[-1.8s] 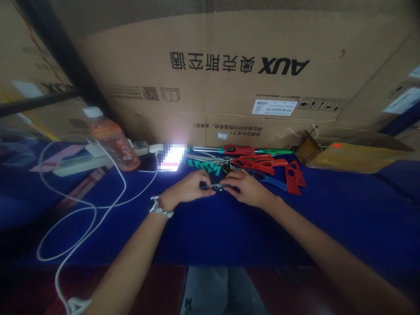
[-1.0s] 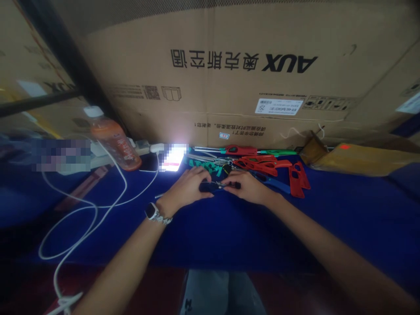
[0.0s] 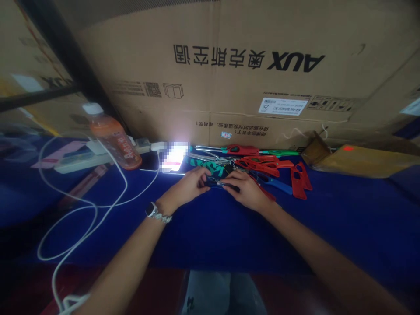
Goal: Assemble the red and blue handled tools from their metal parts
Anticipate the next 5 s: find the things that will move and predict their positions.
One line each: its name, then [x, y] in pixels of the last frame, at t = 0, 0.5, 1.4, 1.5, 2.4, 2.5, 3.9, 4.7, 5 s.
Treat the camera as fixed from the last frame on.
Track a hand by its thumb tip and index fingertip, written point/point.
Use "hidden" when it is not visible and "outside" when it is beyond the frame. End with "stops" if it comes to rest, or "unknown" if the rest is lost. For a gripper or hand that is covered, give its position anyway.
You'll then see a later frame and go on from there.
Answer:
left hand: [208, 188]/[211, 179] [210, 187]/[210, 186] [205, 185]/[205, 184] [204, 186]/[205, 185] [202, 192]/[200, 190] [201, 192]/[201, 192] [198, 183]/[197, 182] [197, 181]/[200, 183] [194, 185]/[200, 187]

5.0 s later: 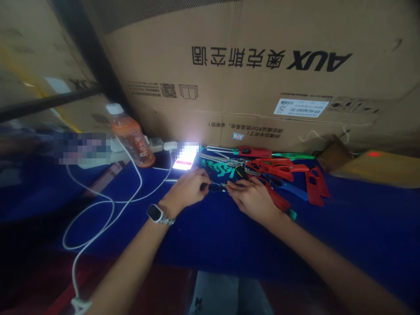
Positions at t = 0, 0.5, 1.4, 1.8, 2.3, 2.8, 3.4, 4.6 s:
left hand: [205, 186]/[211, 188] [220, 191]/[223, 191] [214, 193]/[220, 195] [206, 183]/[215, 181] [209, 193]/[220, 197] [214, 196]/[217, 200] [214, 196]/[222, 198] [196, 184]/[203, 181]

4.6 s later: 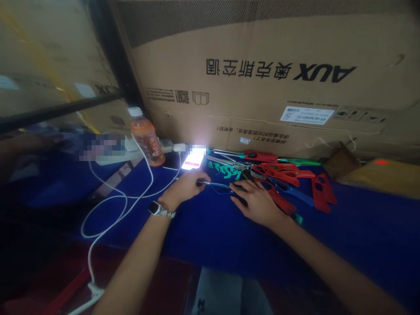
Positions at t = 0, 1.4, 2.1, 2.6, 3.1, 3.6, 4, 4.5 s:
small green plastic trigger: hidden hidden [214, 175] [216, 183] [218, 187] [220, 188] [221, 187] hidden
left hand: [204, 184]/[211, 181] [227, 175]/[227, 176] [215, 179]/[213, 173] [212, 181]/[216, 181] [217, 182]/[218, 184] [220, 179]/[217, 181] [222, 183]/[219, 183] [222, 180]/[210, 178]
right hand: [233, 197]/[228, 187] [233, 194]/[229, 186] [233, 194]/[228, 187] [233, 193]/[228, 186] [230, 194]/[227, 185] [223, 192]/[223, 193] [227, 191]/[222, 186] [219, 185]/[220, 187]

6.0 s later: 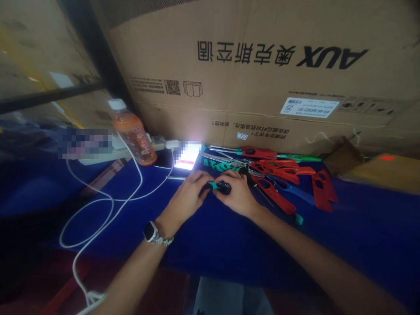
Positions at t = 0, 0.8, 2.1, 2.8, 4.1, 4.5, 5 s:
blue lighter body with metal tube: [220, 187] [224, 187] [225, 188] [229, 192] [227, 184] [235, 177] [234, 190]
small green plastic trigger: [213, 186] [214, 184] [219, 187] [220, 190] [220, 182] [226, 169] [226, 171]
left hand: [208, 188]/[216, 181] [208, 181]/[211, 183] [212, 180]/[214, 186] [214, 191]/[221, 190] [210, 176]/[199, 174] [232, 166]/[228, 170] [235, 172]/[228, 176]
right hand: [216, 190]/[213, 184] [222, 195]/[218, 180] [231, 193]/[222, 190] [227, 196]/[223, 185] [221, 189]/[223, 180] [229, 180]/[231, 172] [233, 181]/[232, 178]

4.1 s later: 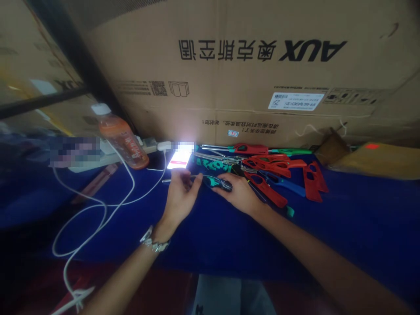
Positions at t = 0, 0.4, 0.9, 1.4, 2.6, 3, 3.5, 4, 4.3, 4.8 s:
blue lighter body with metal tube: [218, 183] [226, 176] [225, 188] [226, 192] [223, 190] [222, 194] [217, 192] stops
small green plastic trigger: [212, 181] [216, 169] [217, 171] hidden [221, 173] [221, 177] [218, 173] stops
left hand: [201, 176]/[190, 175] [221, 165]/[218, 169] [225, 171]/[219, 175] [228, 176]/[220, 182] [228, 178]/[225, 182] [228, 181]/[223, 181] [225, 179]/[217, 178] [223, 183]/[219, 178] [224, 183]/[219, 177] [223, 181]/[223, 177]
right hand: [213, 189]/[215, 180] [220, 179]/[222, 171] [223, 180]/[223, 176] [224, 181]/[222, 180] [224, 145]/[226, 156] [220, 151]/[225, 156] [222, 149]/[226, 152] [220, 150]/[222, 152] [218, 150]/[222, 153] [218, 151]/[225, 152]

